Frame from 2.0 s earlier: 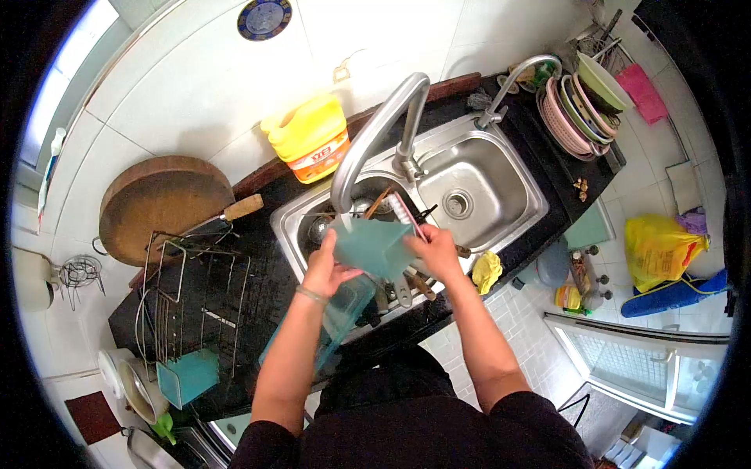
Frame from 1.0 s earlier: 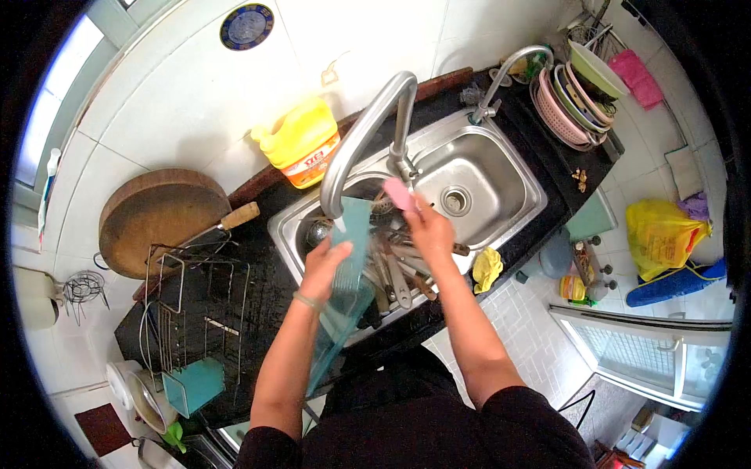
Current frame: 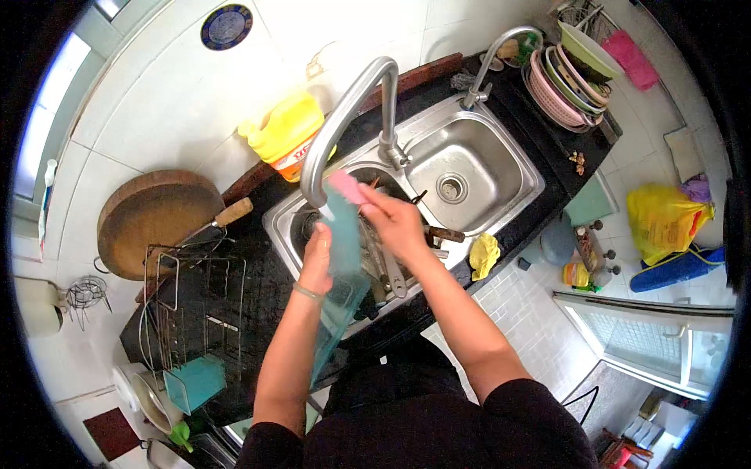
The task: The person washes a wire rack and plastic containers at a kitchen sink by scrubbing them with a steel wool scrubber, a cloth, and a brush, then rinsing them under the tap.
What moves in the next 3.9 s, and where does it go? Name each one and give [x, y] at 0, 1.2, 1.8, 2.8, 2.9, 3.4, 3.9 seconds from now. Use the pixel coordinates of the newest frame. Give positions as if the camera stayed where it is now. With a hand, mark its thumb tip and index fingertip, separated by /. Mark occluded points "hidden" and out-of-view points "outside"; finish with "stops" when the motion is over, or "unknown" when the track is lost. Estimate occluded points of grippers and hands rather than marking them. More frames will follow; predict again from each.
teal plastic utensil holder: [343, 234] [315, 235] [354, 235] [343, 241] [350, 245] [335, 239] [336, 222]
pink scrub brush: [350, 190] [401, 143] [351, 193] [365, 183] [364, 184] [362, 195] [341, 237]
left hand: [320, 221]/[340, 219] [283, 239]/[324, 227] [328, 233]/[352, 226] [324, 237]/[363, 240] [326, 239]/[355, 240] [306, 233]/[337, 232] [312, 218]/[343, 219]
right hand: [366, 214]/[364, 193] [401, 159]/[404, 161] [367, 213]/[353, 199] [372, 198]/[369, 194] [364, 201]/[362, 204] [373, 212]/[368, 196] [354, 243]/[344, 226]

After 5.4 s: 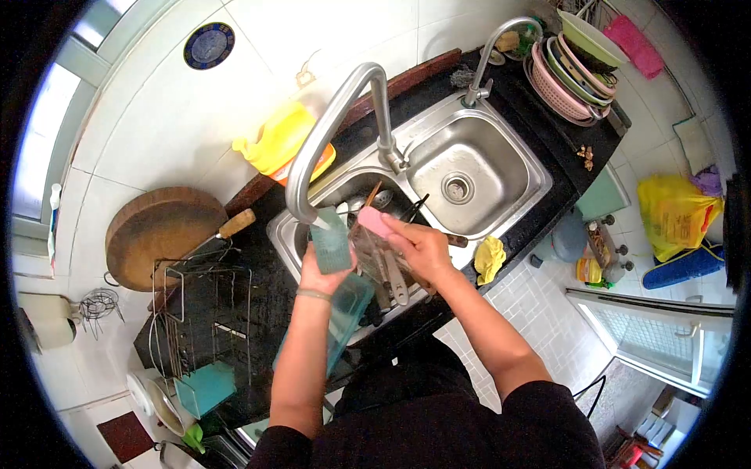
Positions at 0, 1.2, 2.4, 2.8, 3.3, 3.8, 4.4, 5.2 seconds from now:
teal plastic utensil holder: [331, 242] [331, 246] [321, 228] [328, 228] [336, 248] [346, 243] [362, 271] [327, 240]
pink scrub brush: [377, 223] [380, 214] [387, 233] [366, 249] [351, 239] [341, 269] [356, 222] [340, 266]
left hand: [317, 234]/[331, 227] [308, 239]/[333, 233] [295, 228]/[318, 221] [306, 223]/[326, 220] [314, 243]/[334, 235] [319, 253]/[348, 249] [330, 260]/[356, 258] [297, 240]/[324, 228]
right hand: [381, 240]/[377, 219] [390, 228]/[379, 216] [395, 245]/[383, 232] [387, 248]/[371, 239] [371, 247]/[363, 230] [354, 289]/[350, 252] [372, 236]/[368, 216] [358, 275]/[347, 256]

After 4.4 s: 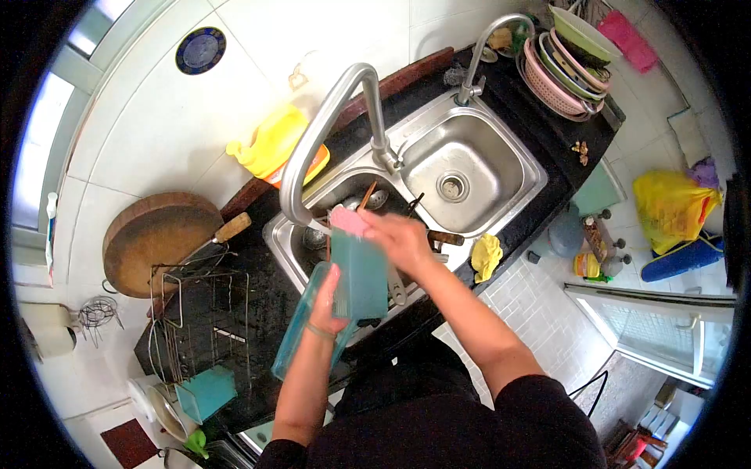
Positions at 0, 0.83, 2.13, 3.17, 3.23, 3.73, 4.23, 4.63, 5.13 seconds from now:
teal plastic utensil holder: [359, 272] [323, 241] [324, 252] [341, 223] [343, 225] [335, 237] [338, 241] [344, 240] [349, 243]
pink scrub brush: [351, 223] [337, 267] [384, 230] [431, 212] [438, 213] [449, 218] [395, 212] [382, 228] [368, 246]
left hand: [327, 262]/[352, 259] [293, 243]/[320, 230] [301, 249]/[322, 234] [341, 231]/[333, 210] [350, 241]/[331, 215] [345, 261]/[302, 221] [343, 261]/[308, 220] [343, 267]/[325, 221] [336, 270]/[323, 223]
right hand: [368, 237]/[363, 217] [354, 276]/[343, 258] [393, 245]/[387, 228] [443, 226]/[442, 207] [450, 228]/[449, 208] [458, 232]/[456, 214] [427, 232]/[415, 200] [365, 232]/[362, 232] [378, 245]/[385, 241]

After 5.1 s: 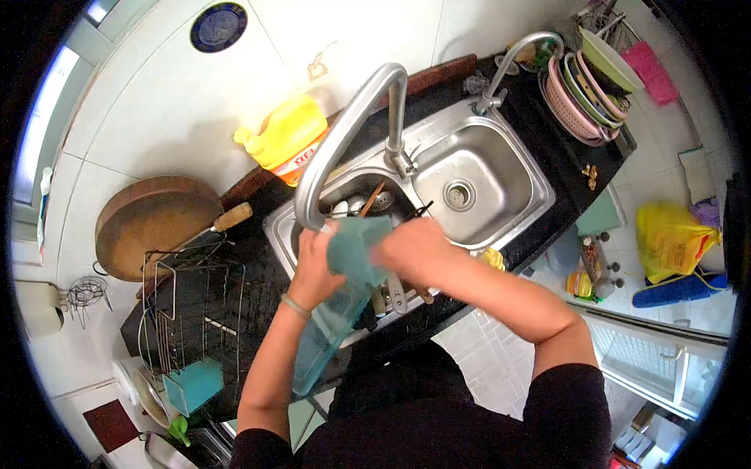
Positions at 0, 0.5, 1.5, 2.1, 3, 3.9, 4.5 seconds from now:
teal plastic utensil holder: [357, 249] [358, 245] [148, 248] [110, 259] [182, 279] [185, 285] [185, 285]
teal plastic utensil holder: [194, 385] [194, 385] [194, 385] [194, 385] [198, 371] [160, 400] [335, 236]
pink scrub brush: [378, 254] [371, 250] [254, 220] [79, 277] [142, 291] [295, 259] [319, 249]
left hand: [339, 273]/[332, 225] [358, 260]/[332, 218] [159, 315]/[106, 291] [117, 351]/[63, 352] [181, 416]/[172, 412] [143, 442]/[142, 440] [276, 259]/[283, 260]
right hand: [388, 255]/[395, 250] [405, 270]/[386, 252] [262, 287]/[259, 261] [105, 302]/[95, 286] [161, 298]/[140, 295] [305, 292]/[301, 286] [339, 269]/[331, 254]

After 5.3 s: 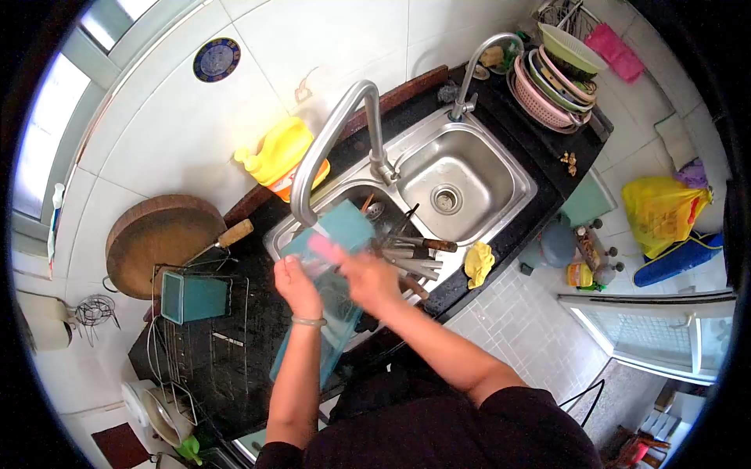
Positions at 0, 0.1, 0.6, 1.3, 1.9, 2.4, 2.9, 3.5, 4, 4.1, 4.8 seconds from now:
teal plastic utensil holder: [330, 239] [323, 247] [349, 259] [335, 249] [331, 245] [344, 255] [337, 268] [333, 268] [336, 280] [339, 276] [334, 266]
pink scrub brush: [329, 251] [355, 224] [373, 206] [339, 232] [379, 216] [372, 214] [344, 216] [356, 211] [327, 244] [346, 218] [335, 237]
left hand: [287, 255]/[298, 261] [289, 260]/[299, 266] [311, 274]/[327, 257] [335, 290]/[329, 252] [339, 293]/[338, 269] [298, 282]/[304, 256] [301, 269]/[334, 261] [328, 273]/[319, 247] [341, 284]/[317, 249] [341, 286]/[316, 251] [358, 289]/[308, 240]
right hand: [347, 271]/[334, 255] [368, 247]/[359, 238] [385, 217]/[373, 223] [353, 252]/[344, 240] [390, 220]/[376, 228] [368, 227]/[368, 229] [354, 233]/[354, 209] [367, 227]/[359, 212] [350, 250]/[337, 235] [358, 230]/[348, 216] [353, 249]/[348, 229]

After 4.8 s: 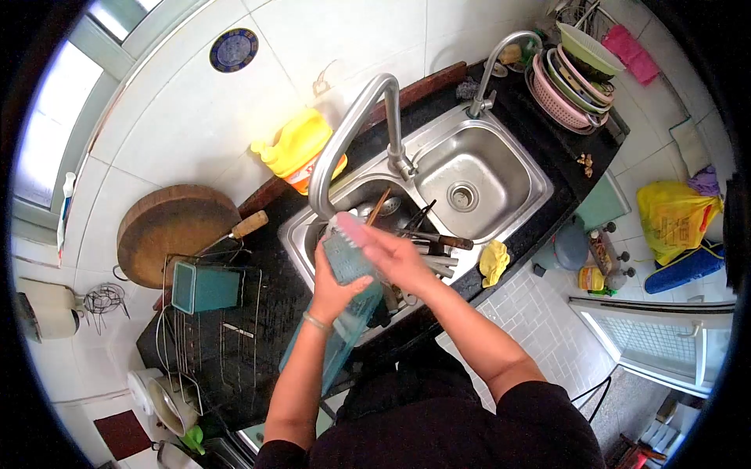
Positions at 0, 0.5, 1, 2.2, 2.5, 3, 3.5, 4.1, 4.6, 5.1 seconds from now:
teal plastic utensil holder: [349, 260] [365, 260] [358, 269] [359, 262] [365, 261] [345, 259] [346, 265] [339, 234] [351, 237] [353, 228]
pink scrub brush: [352, 231] [386, 205] [338, 246] [391, 227] [356, 234] [367, 222] [345, 229] [394, 204] [380, 194] [348, 240]
left hand: [374, 283]/[324, 233] [384, 284]/[348, 240] [375, 283]/[341, 236] [378, 294]/[351, 227] [379, 282]/[352, 219] [362, 247]/[340, 212] [362, 251]/[343, 220] [359, 242]/[327, 214] [373, 256]/[341, 213] [371, 253]/[335, 216]
right hand: [370, 243]/[365, 223] [392, 225]/[391, 205] [372, 244]/[362, 225] [411, 239]/[400, 213] [378, 246]/[366, 224] [387, 235]/[379, 211] [369, 236]/[357, 217] [402, 216]/[397, 199] [388, 210]/[387, 191] [373, 244]/[370, 222]

